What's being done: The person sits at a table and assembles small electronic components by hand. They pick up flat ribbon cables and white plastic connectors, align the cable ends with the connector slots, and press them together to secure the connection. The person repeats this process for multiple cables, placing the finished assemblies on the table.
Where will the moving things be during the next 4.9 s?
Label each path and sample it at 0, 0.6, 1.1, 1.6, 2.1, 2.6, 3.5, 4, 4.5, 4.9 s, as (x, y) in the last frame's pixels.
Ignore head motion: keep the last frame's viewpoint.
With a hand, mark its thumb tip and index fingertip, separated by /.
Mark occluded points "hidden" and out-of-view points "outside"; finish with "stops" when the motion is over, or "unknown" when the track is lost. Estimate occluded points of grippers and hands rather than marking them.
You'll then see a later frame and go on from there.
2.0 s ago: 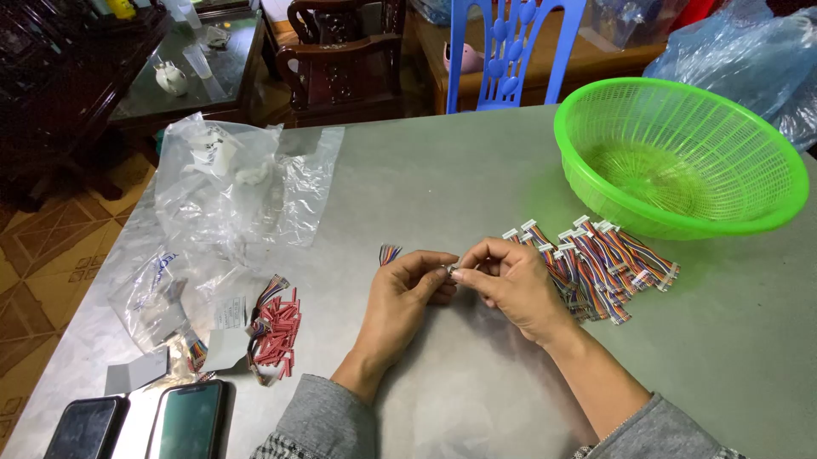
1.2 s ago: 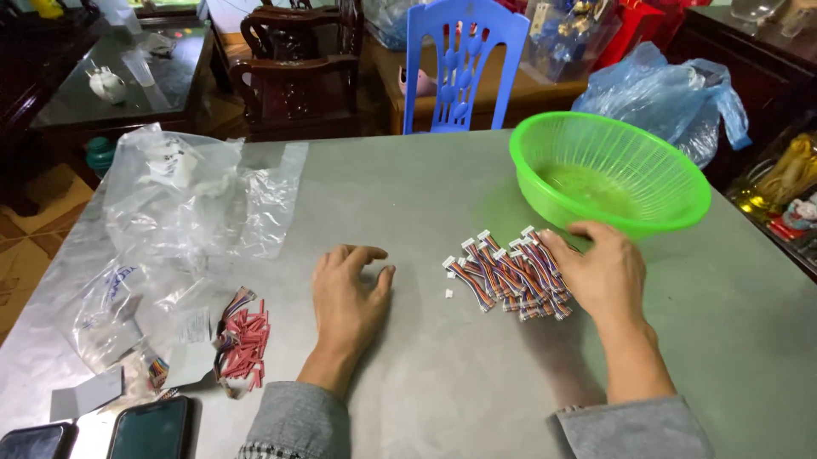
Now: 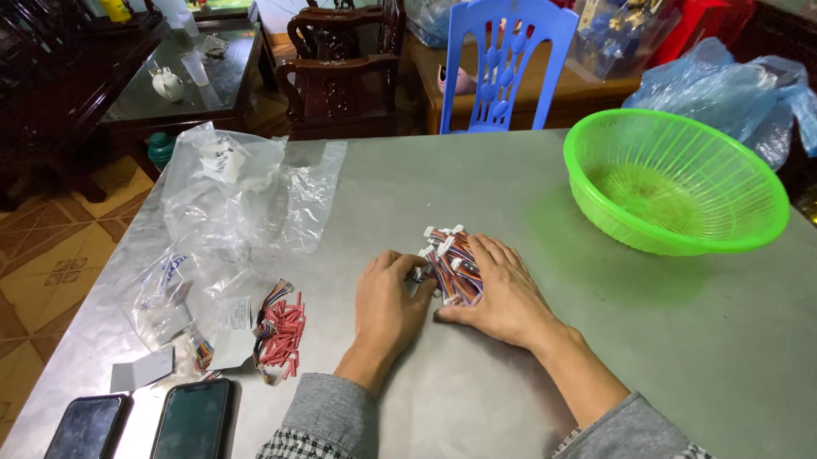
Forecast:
left hand: (435, 285)/(426, 267) (434, 269)/(420, 223) (430, 273)/(435, 256) (443, 276)/(446, 260) (424, 260)/(440, 244) (445, 293)/(448, 266) (414, 273)/(433, 246) (424, 279)/(434, 259) (441, 277)/(455, 266) (438, 271)/(448, 248)
right hand: (434, 312)/(471, 241) (475, 281)/(464, 250) (482, 272)/(463, 249) (476, 289)/(463, 254) (477, 278)/(450, 251) (474, 290)/(456, 261) (480, 262)/(466, 241) (471, 283)/(463, 263) (475, 282)/(448, 250) (476, 270)/(455, 266)

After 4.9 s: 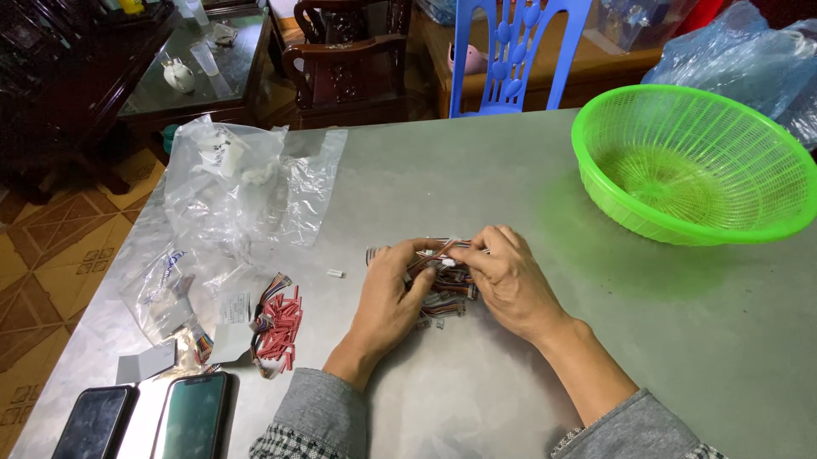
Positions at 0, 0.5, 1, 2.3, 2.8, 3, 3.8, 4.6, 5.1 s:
bunch of multicolored ribbon cables: (444, 275) (443, 279) (443, 279) (442, 278) (441, 276) (435, 274) (451, 253) (441, 243) (441, 237)
left hand: (431, 265)/(442, 241) (430, 266)/(436, 256) (429, 261)/(431, 253) (422, 279)/(435, 247) (419, 263)/(429, 247) (397, 250)/(397, 234) (373, 241)/(384, 241) (401, 272)/(402, 252) (409, 254)/(415, 243)
right hand: (472, 263)/(451, 258) (469, 263)/(450, 255) (463, 264)/(449, 257) (462, 283)/(451, 266) (463, 267)/(446, 247) (461, 273)/(452, 235) (407, 358)/(409, 314) (481, 266)/(481, 240) (452, 262)/(469, 207)

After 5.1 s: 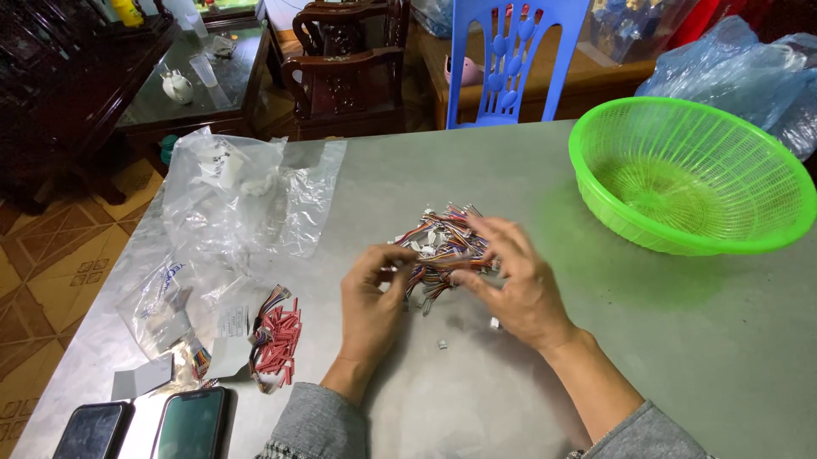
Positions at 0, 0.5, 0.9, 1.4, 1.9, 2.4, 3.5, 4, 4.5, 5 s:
multicolored ribbon cable: hidden hidden hidden hidden hidden hidden hidden (478, 254) (451, 260) (453, 262)
left hand: (410, 264)/(416, 253) (420, 290)/(408, 244) (412, 283)/(419, 258) (408, 259)/(401, 265) (440, 283)/(440, 283) (401, 260)/(404, 278) (411, 289)/(419, 279) (437, 294)/(440, 270) (448, 286)/(453, 285) (456, 296)/(457, 298)
right hand: (453, 273)/(469, 217) (451, 279)/(490, 221) (472, 274)/(463, 260) (475, 263)/(487, 240) (477, 269)/(470, 243) (466, 289)/(457, 275) (479, 282)/(476, 290) (481, 251)/(476, 253) (451, 276)/(455, 279) (448, 280)/(454, 279)

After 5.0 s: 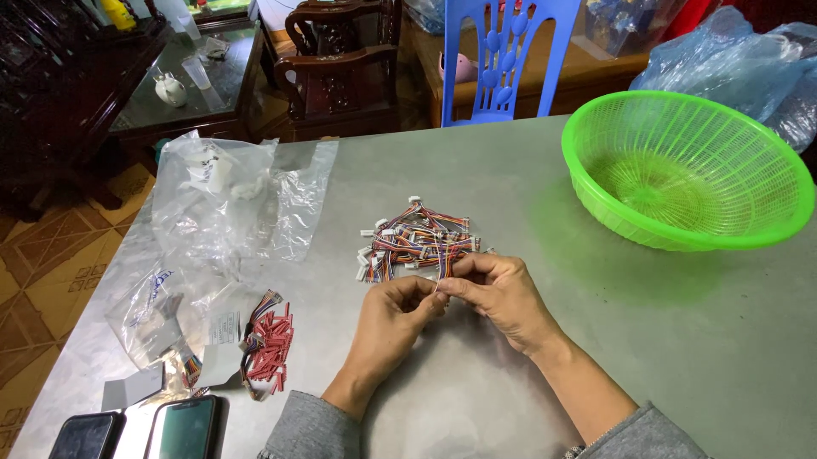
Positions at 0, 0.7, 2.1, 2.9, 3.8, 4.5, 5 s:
multicolored ribbon cable: (443, 263) (448, 267) (445, 338) (438, 326) (451, 277) (441, 268) (465, 261)
left hand: (447, 298)/(448, 299) (446, 302)/(443, 316) (446, 299)/(446, 298) (439, 284)/(432, 291) (453, 299)/(453, 310) (436, 285)/(438, 291) (416, 268)/(423, 272)
right hand: (439, 282)/(445, 281) (440, 290)/(445, 302) (442, 309)/(457, 316) (430, 296)/(449, 311) (450, 263)/(461, 280) (445, 272)/(453, 281) (458, 256)/(458, 252)

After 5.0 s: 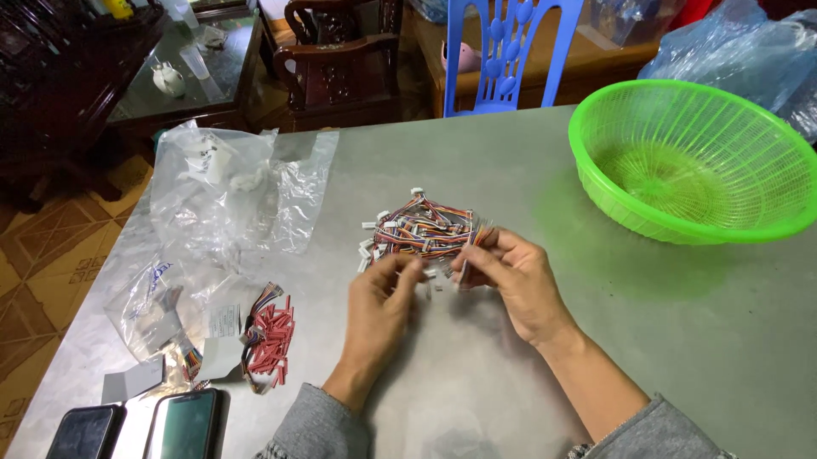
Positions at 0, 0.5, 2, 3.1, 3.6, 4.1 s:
multicolored ribbon cable: (470, 254) (465, 250) (464, 262) (457, 269) (452, 266) (453, 263)
left hand: (420, 261)/(427, 265) (433, 298)/(423, 292) (436, 274)/(439, 267) (428, 271)/(436, 260) (424, 273)/(436, 260) (431, 268)/(439, 263)
right hand: (462, 248)/(463, 244) (459, 265)/(460, 264) (443, 273)/(448, 269) (441, 278)/(441, 273) (445, 280)/(441, 276) (445, 275)/(446, 268)

